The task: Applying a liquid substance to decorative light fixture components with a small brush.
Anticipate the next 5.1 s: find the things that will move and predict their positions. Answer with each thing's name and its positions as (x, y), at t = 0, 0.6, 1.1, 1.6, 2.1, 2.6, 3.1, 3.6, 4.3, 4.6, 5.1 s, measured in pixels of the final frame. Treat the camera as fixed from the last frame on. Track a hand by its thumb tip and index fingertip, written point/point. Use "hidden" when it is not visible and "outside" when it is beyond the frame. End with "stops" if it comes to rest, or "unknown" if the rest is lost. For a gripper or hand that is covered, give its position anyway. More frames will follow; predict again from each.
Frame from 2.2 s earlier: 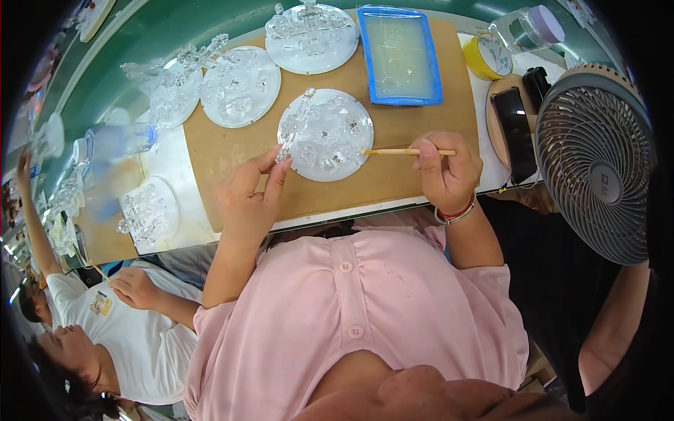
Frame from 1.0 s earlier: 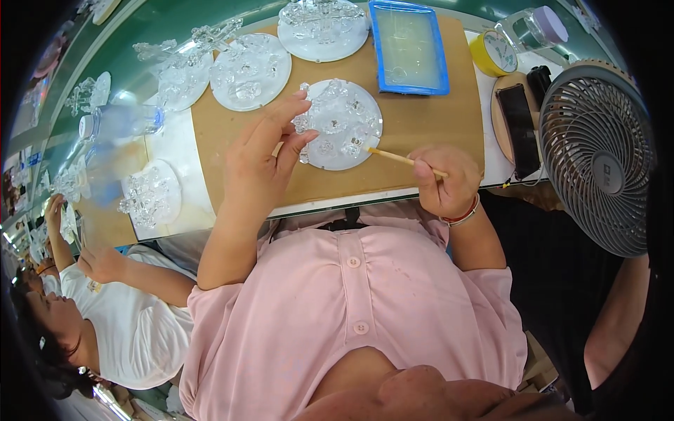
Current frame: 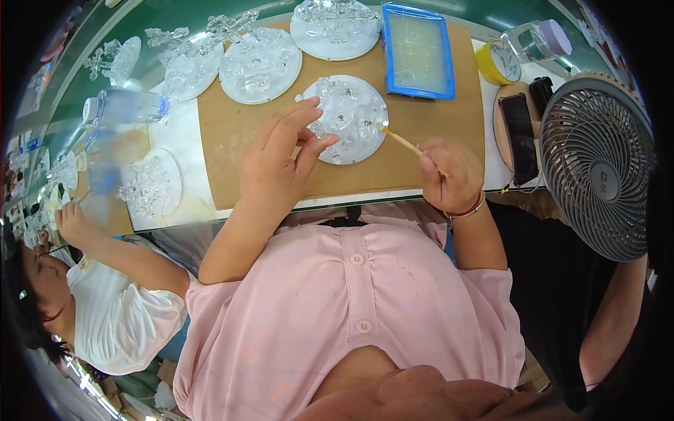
small wooden-handled brush: (415, 151) (391, 164) (478, 121) (457, 83) (437, 146) (422, 141) (417, 153) (421, 145) (430, 150) (431, 144) (425, 145)
white round fixture with clear ornament: (343, 119) (341, 120) (334, 107) (341, 114) (341, 116) (341, 118) (342, 121) (341, 123) (343, 121) (345, 125) (344, 128)
left hand: (332, 139)/(319, 110) (335, 140)/(320, 111) (333, 134)/(315, 109) (337, 149)/(314, 112) (332, 151)/(310, 109) (321, 141)/(305, 107) (323, 140)/(307, 117) (312, 132)/(297, 114) (319, 125)/(304, 92) (324, 154)/(315, 133) (323, 152)/(318, 140)
right hand: (418, 160)/(424, 158) (405, 173)/(410, 169) (510, 130)/(504, 125) (474, 72)/(474, 75) (468, 139)/(465, 137) (435, 136)/(438, 136) (434, 143)/(436, 144) (439, 140)/(440, 142) (449, 146)/(448, 146) (450, 140)/(450, 139) (437, 140)/(441, 143)

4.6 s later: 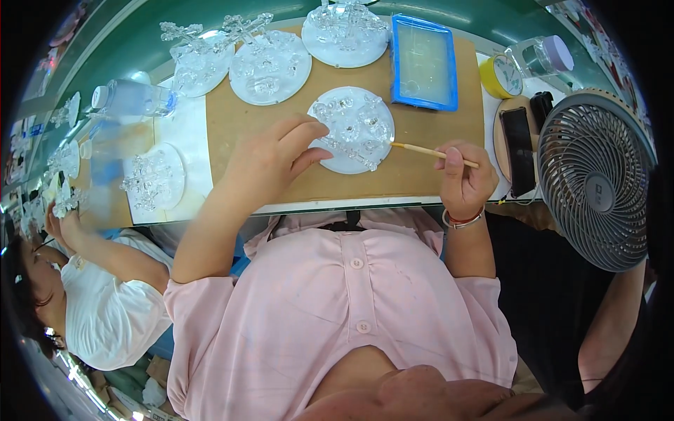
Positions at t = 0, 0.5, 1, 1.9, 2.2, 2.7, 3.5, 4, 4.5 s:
small wooden-handled brush: (433, 153) (427, 153) (412, 174) (423, 174) (423, 172) (482, 108) (454, 129) (419, 118) (418, 121)
left hand: (329, 157)/(321, 136) (328, 155)/(324, 143) (345, 163)/(337, 151) (335, 157)/(329, 140) (343, 169)/(334, 154) (349, 159)/(336, 150) (344, 157)/(343, 145) (339, 156)/(338, 146) unknown
right hand: (451, 149)/(452, 149) (439, 148)/(442, 151) (419, 168)/(423, 172) (441, 162)/(442, 164) (435, 162)/(435, 166) (505, 105)/(500, 107) (482, 123)/(481, 121) (429, 115)/(432, 115) (425, 115)/(429, 115)

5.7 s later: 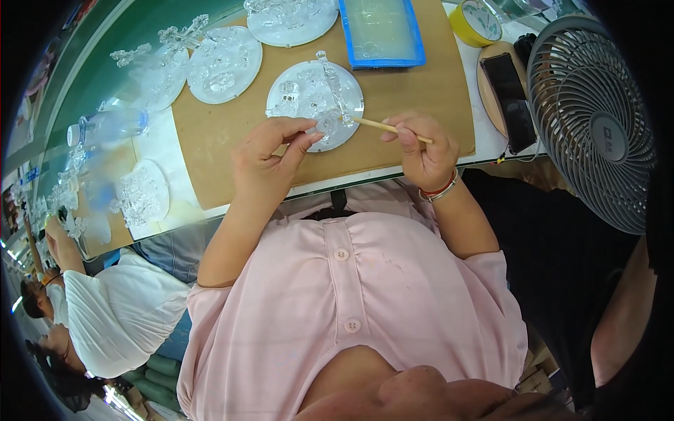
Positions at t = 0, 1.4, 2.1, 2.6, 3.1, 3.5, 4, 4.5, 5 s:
small wooden-handled brush: (391, 128) (405, 116) (397, 147) (412, 108) (413, 114) (410, 120) (440, 128) (386, 173) (380, 158)
white round fixture with clear ornament: (315, 105) (317, 108) (322, 115) (319, 116) (320, 114) (318, 116) (314, 118) (319, 128) (329, 123)
left hand: (313, 134)/(311, 123) (338, 131)/(331, 123) (326, 126)/(316, 116) (310, 82)/(333, 58) (345, 84)/(356, 62) (348, 83)/(349, 67) (341, 84)/(345, 68) (312, 105)/(302, 86) (296, 108)/(287, 91)
right hand: (400, 129)/(400, 122) (416, 112)/(417, 108) (409, 138)/(412, 137) (426, 99)/(426, 96) (427, 109)/(427, 105) (424, 116)/(426, 110) (483, 131)/(477, 126) (400, 178)/(403, 172) (385, 158)/(389, 154)

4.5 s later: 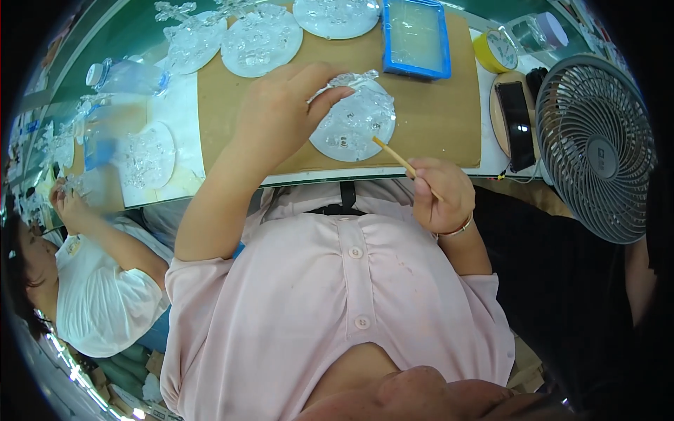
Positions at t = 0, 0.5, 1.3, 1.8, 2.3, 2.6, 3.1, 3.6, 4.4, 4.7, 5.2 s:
small wooden-handled brush: (406, 167) (402, 154) (402, 147) (457, 141) (454, 120) (485, 160) (483, 91) (458, 70) (466, 126) (412, 149) (371, 127)
white round fixture with clear ornament: (352, 116) (359, 115) (358, 117) (352, 115) outside (345, 27) (311, 83) (310, 100) (318, 95) (325, 97) (326, 99)
left hand: (350, 93)/(344, 74) (330, 94)/(325, 77) (332, 92)/(325, 78) (322, 90)/(317, 74) unknown
right hand: (419, 174)/(423, 169) (405, 155)/(411, 151) (407, 150)/(412, 147) (503, 138)/(489, 136) (509, 123)/(491, 119) (539, 217)/(537, 182) (514, 108)/(515, 98) (475, 66)/(478, 68) (537, 167)/(530, 148) (446, 202)/(460, 169) (392, 158)/(404, 145)

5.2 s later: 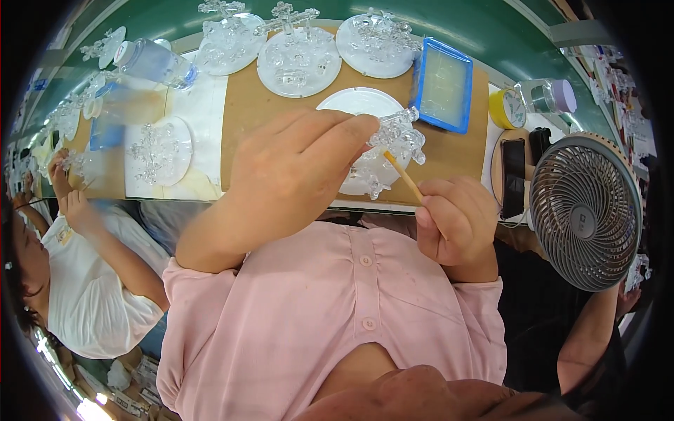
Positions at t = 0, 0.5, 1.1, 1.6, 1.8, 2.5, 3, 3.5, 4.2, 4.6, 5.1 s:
small wooden-handled brush: (406, 180) (408, 181) (418, 180) (415, 180) (418, 182) (519, 201) (492, 160) (485, 155) (489, 153) (474, 127) (469, 123)
white round fixture with clear ornament: (368, 143) (374, 140) (380, 144) (377, 141) (373, 138) (365, 39) outside (528, 50) stops
white round fixture with clear ornament: (107, 47) (107, 47) (107, 47) (107, 47) (107, 47) (107, 47) (107, 47) (107, 47) outside (321, 142) (349, 134)
left hand: (352, 147)/(371, 125) (353, 145)/(379, 123) (354, 150)/(380, 126) (362, 142)/(384, 123) (361, 135)/(381, 116) outside outside outside unknown
right hand: (418, 208)/(431, 201) (426, 202)/(432, 198) (424, 190)/(437, 185) (420, 186)/(433, 183) (427, 192)/(441, 188) (550, 216)/(541, 206) (526, 202)/(515, 184) (515, 196)/(508, 177) (512, 168)/(509, 164) (488, 127)/(489, 129) (482, 121)/(486, 122)

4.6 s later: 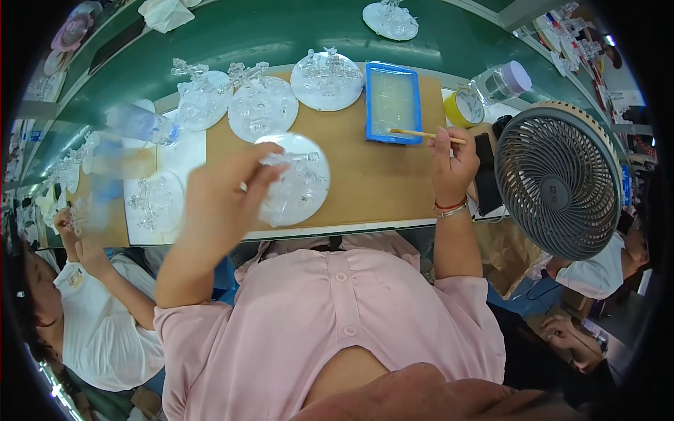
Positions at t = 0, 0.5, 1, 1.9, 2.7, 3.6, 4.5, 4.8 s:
small wooden-handled brush: (425, 135) (419, 132) (420, 128) (426, 123) (397, 195) (361, 189) (346, 196) (341, 198)
white round fixture with clear ornament: (289, 179) (313, 167) (322, 171) (326, 173) (325, 171) stops
left hand: (272, 167)/(274, 150) (306, 154)/(301, 136) (296, 159)/(296, 148) (298, 165)/(295, 153) (299, 165)/(298, 152) (301, 164)/(300, 153) stops
right hand: (438, 131)/(441, 133) (429, 128)/(435, 127) (435, 120)/(438, 123) (443, 109)/(445, 114) (430, 192)/(431, 192) (363, 188)/(368, 185) (354, 199)/(358, 198) (356, 210)/(360, 208)

